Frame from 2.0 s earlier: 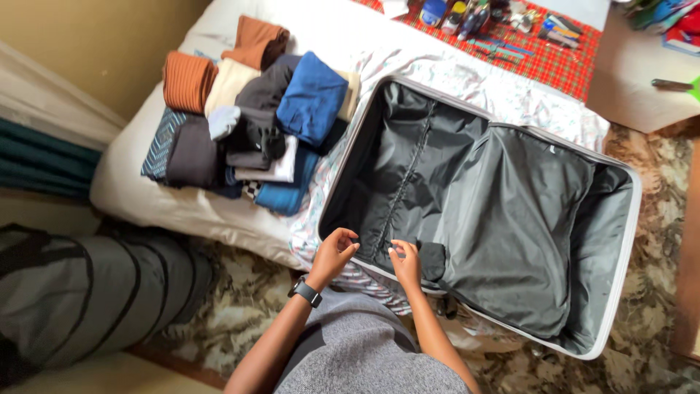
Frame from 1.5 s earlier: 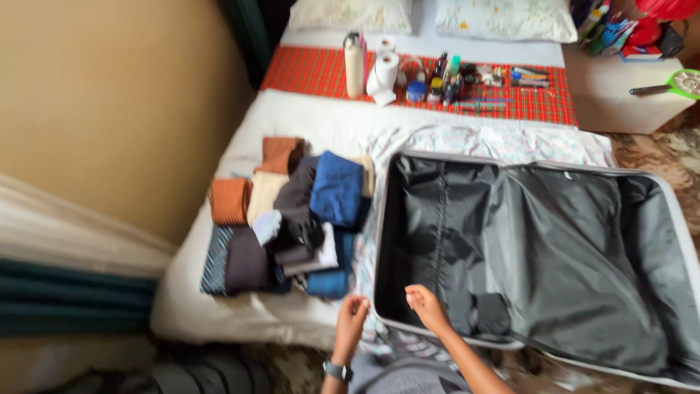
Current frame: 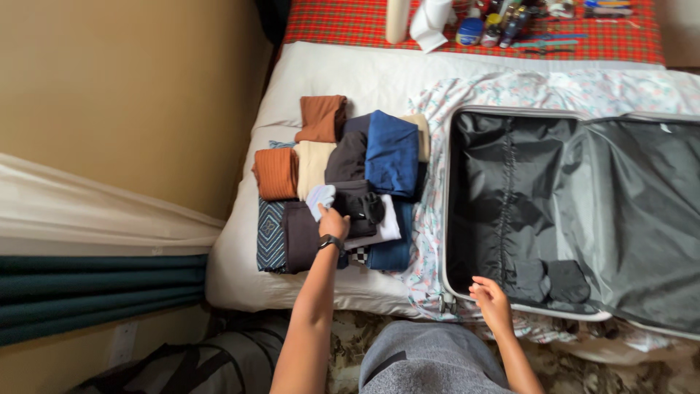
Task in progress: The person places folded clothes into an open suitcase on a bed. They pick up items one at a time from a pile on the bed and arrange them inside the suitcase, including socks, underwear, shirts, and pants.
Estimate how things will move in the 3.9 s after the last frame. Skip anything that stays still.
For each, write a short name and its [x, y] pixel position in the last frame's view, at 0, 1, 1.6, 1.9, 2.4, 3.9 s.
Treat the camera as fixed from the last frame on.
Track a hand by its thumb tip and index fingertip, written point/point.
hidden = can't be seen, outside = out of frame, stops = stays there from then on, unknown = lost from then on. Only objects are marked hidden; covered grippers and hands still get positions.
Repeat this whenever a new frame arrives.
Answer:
light blue striped socks: [319, 200] [492, 267] [563, 288] [620, 310] [601, 308] [555, 288]
left hand: [348, 216]/[334, 214] [483, 317]/[476, 305] [529, 278]/[518, 271] [469, 248]/[465, 246] [562, 303]/[552, 297] [554, 320]/[547, 317]
right hand: [474, 283]/[473, 275] [480, 273]/[473, 268] [567, 304]/[557, 293] [626, 324]/[617, 316] [624, 322]/[616, 311] [566, 305]/[563, 300]

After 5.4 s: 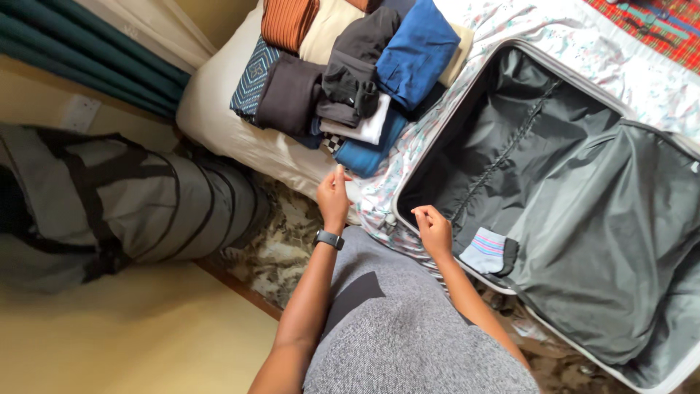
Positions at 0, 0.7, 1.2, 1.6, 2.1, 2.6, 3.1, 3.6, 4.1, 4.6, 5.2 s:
rolled black socks: [366, 100] [366, 100] [388, 100] [432, 172] [481, 237] [485, 240] [481, 268] [530, 264] [509, 270] stops
left hand: [341, 169]/[349, 181] [383, 102]/[373, 108] [385, 107]/[380, 114] [424, 177]/[422, 174] [473, 251]/[478, 242] [485, 237]/[476, 237] [473, 254]/[458, 259] [482, 266]/[479, 265] [474, 268]/[470, 268] [473, 267]/[469, 265] [414, 216]/[412, 223]
right hand: [417, 211]/[415, 212] [392, 180]/[399, 173] [391, 216]/[403, 208] [444, 219]/[451, 213] [473, 239]/[471, 234] [490, 248]/[504, 239] [480, 286]/[499, 270] [516, 275]/[524, 269] [496, 273]/[501, 269] [490, 264]/[501, 262] [550, 251]/[534, 249]

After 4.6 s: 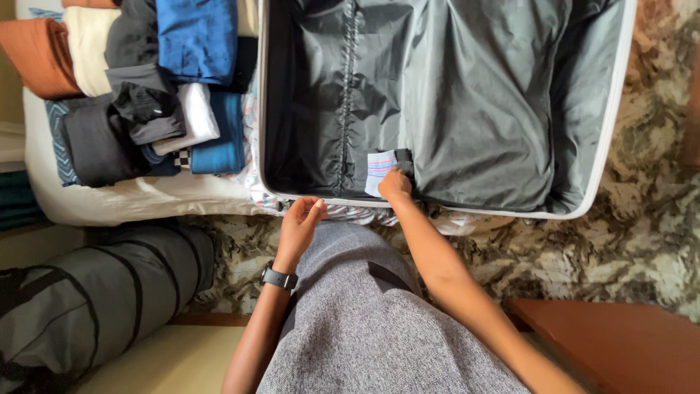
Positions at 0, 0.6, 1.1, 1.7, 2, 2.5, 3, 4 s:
black socks with white logo: [143, 103] [143, 103] [143, 103] [143, 103] [143, 103] [154, 86] [192, 106] hidden
left hand: [320, 203]/[322, 202] [225, 195]/[233, 201] [139, 170]/[160, 188] [77, 146]/[88, 171] [55, 120]/[72, 144] [125, 87]/[93, 64] [163, 96]/[155, 95] [225, 163]/[233, 163]
right hand: [385, 179]/[395, 170] [343, 153]/[336, 158] [172, 226]/[213, 229] [115, 165]/[139, 186] [145, 146]/[161, 172] [219, 149]/[224, 174] [248, 165]/[254, 186] [321, 177]/[325, 174]

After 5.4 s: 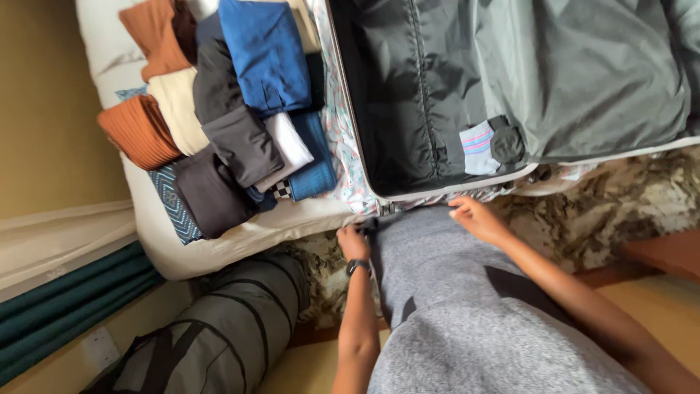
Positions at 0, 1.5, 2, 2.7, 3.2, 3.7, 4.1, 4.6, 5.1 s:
black socks with white logo: [366, 228] [464, 186] [468, 166] stops
left hand: [358, 229]/[355, 224] [441, 208]/[428, 201] [436, 232]/[426, 226] [461, 183]/[450, 180] [407, 171]/[396, 171] [391, 178]/[382, 178] [381, 184]/[373, 183] [325, 191]/[319, 190] [272, 180]/[279, 178]
right hand: [452, 216]/[451, 206] [478, 186]/[482, 172] [478, 167]/[482, 160] [473, 169]/[472, 161] [461, 315]/[415, 295] [453, 295]/[416, 275] [436, 294]/[400, 277] [392, 252]/[375, 245] [403, 207]/[396, 198]

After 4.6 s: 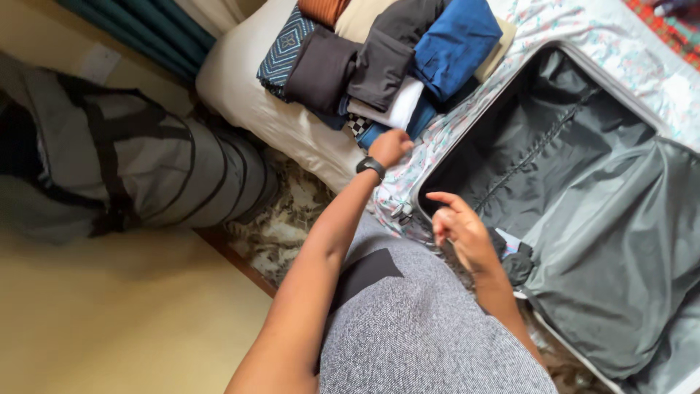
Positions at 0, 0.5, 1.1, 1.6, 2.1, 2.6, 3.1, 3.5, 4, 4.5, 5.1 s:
folded dark gray garment: [380, 72] [380, 72] [396, 57] [409, 85] [464, 163] [456, 160] [521, 223] [498, 214] [489, 238] [474, 197] [464, 204]
left hand: [409, 144]/[404, 139] [383, 96]/[384, 102] [386, 68]/[390, 77] [403, 90]/[404, 80] [429, 137]/[422, 110] [387, 193]/[361, 149] [499, 222]/[496, 196] [511, 217]/[500, 195] [476, 224]/[464, 205] [455, 186]/[447, 178] [451, 188]/[445, 184]
right hand: [443, 214]/[430, 199] [466, 204]/[464, 196] [458, 206]/[458, 199] [473, 180]/[488, 170] [485, 168]/[484, 161] [445, 166]/[450, 147] [557, 196]/[544, 175] [532, 236]/[507, 228] [494, 246]/[499, 236] [476, 210]/[481, 202] [465, 215]/[468, 208]

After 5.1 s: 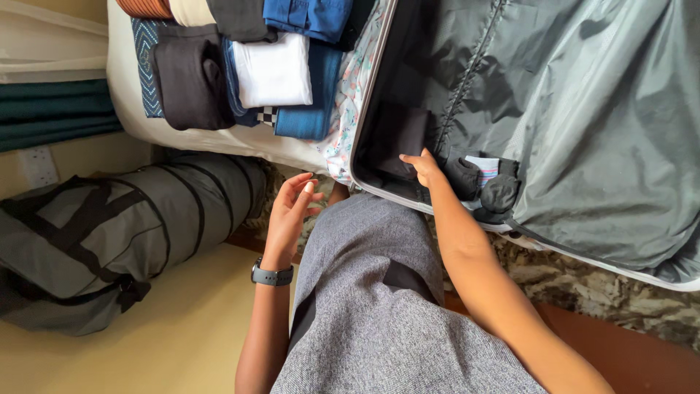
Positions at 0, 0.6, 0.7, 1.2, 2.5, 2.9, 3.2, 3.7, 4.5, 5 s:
folded dark gray garment: [398, 140] [398, 135] [402, 135] [404, 135] [375, 147] [375, 147] [375, 147] [375, 147] [375, 147] hidden
folded dark brown pants: [192, 79] [192, 79] [192, 79] [192, 79] [192, 79] [192, 79] [192, 79] [204, 74] [223, 99] [388, 172]
left hand: [310, 187]/[311, 177] [308, 193]/[312, 181] [308, 195]/[311, 183] [305, 200]/[308, 189] [254, 190]/[262, 180] [215, 151]/[225, 146] [197, 119]/[214, 121] [179, 106]/[204, 104] [199, 123]/[183, 109] [364, 297]/[360, 282]
right hand: [400, 155]/[405, 142] [381, 166]/[378, 147] [384, 172]/[375, 151] [379, 152]/[370, 144] [364, 171]/[369, 142] [362, 181]/[371, 158] [359, 191]/[369, 171] [356, 198]/[368, 178] [318, 179]/[330, 147] [409, 188]/[390, 167]

